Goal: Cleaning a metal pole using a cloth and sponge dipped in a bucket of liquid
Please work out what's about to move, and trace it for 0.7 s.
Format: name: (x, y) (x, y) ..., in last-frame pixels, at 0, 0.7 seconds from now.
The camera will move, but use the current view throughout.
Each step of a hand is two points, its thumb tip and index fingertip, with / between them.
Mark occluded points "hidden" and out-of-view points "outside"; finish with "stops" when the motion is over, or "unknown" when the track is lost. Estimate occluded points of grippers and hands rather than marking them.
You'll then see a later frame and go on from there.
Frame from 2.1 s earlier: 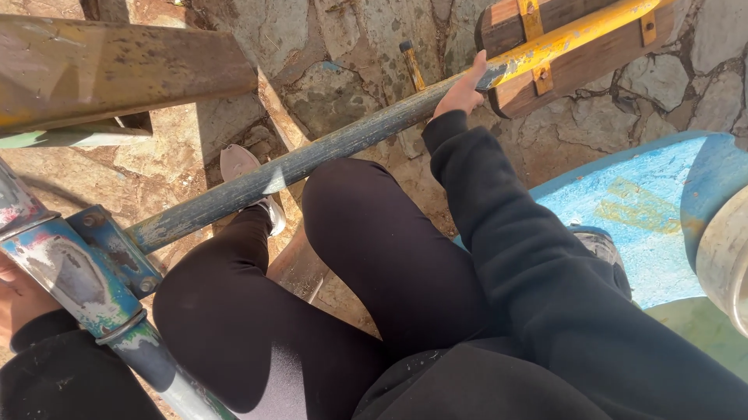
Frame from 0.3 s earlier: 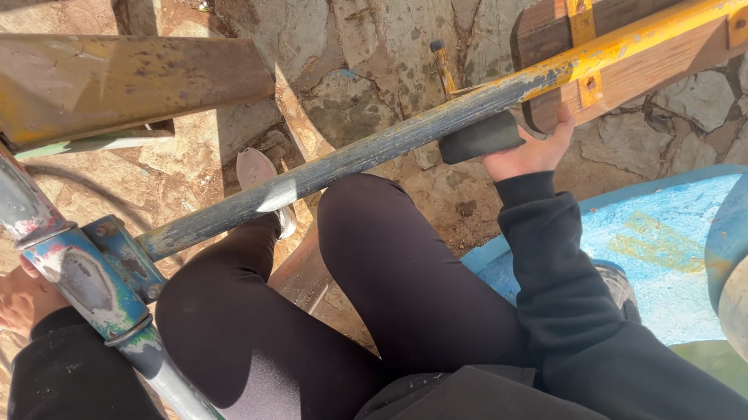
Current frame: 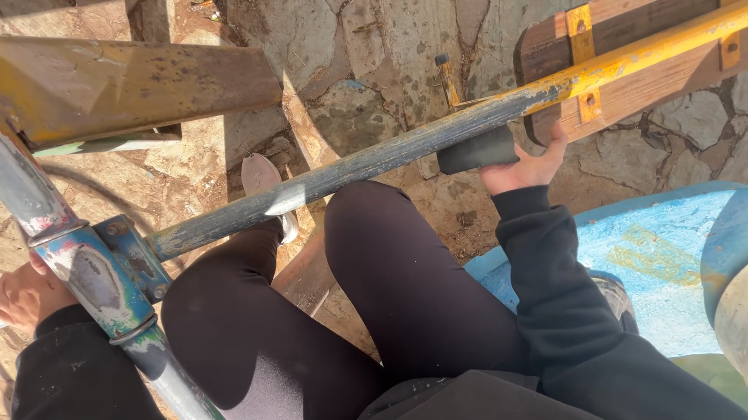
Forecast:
dark sanding sponge sheet: (477, 150) (454, 155)
right hand: (553, 118)/(500, 116) (537, 115)/(476, 115)

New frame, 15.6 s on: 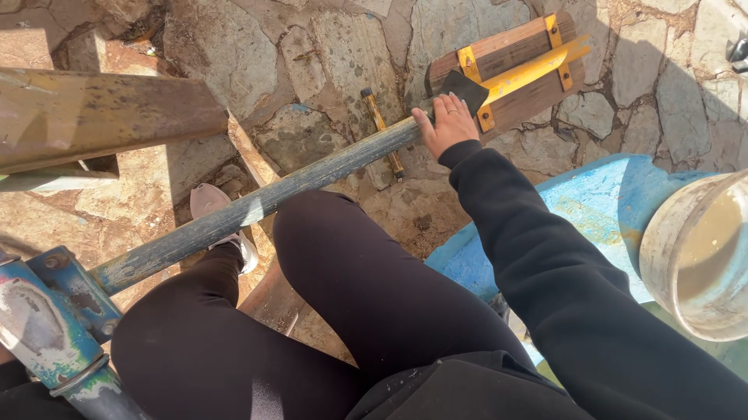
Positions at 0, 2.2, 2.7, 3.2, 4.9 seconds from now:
dark sanding sponge sheet: (464, 91) (557, 148) outside (733, 298) hidden
gray cloth with green trim: (507, 315) (507, 315) (507, 315) (541, 295) (334, 166)
right hand: (404, 120)/(423, 104) (580, 144)/(577, 135) outside (515, 321)/(532, 283) (304, 192)/(290, 169)

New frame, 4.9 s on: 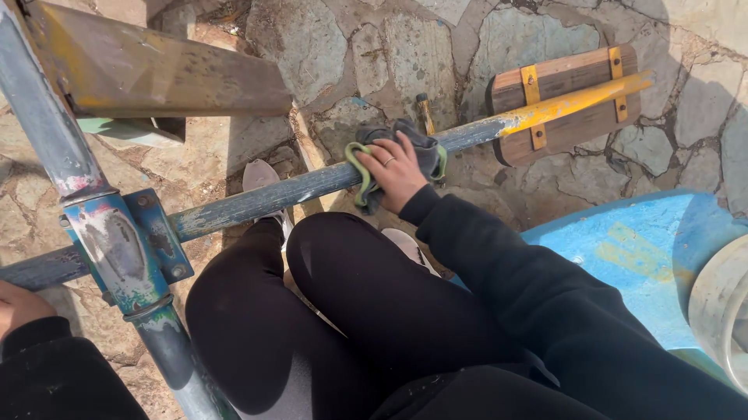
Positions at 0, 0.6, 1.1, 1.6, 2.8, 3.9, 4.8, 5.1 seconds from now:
gray cloth with green trim: (395, 161) (489, 119) (348, 168) (539, 125) (606, 120) (618, 208) (566, 255) (566, 255)
right hand: (367, 180)/(359, 155) (496, 139)/(492, 111) (354, 182)/(331, 164) (561, 112)/(552, 99) (637, 150)/(629, 109) (614, 276)/(637, 224) (714, 278)/(730, 275) (705, 273)/(747, 260)

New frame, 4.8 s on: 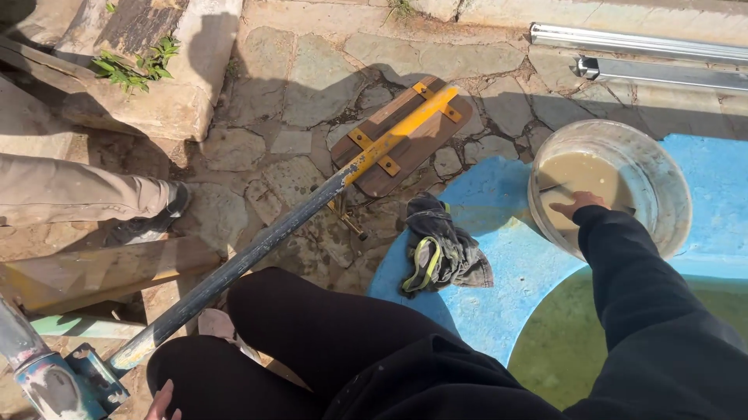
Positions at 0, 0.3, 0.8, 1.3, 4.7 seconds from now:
dark sanding sponge sheet: hidden (552, 189) (607, 222) hidden hidden
right hand: (548, 203)/(565, 195) (536, 204)/(562, 179) (601, 211)/(612, 195) (589, 227)/(597, 205) unknown

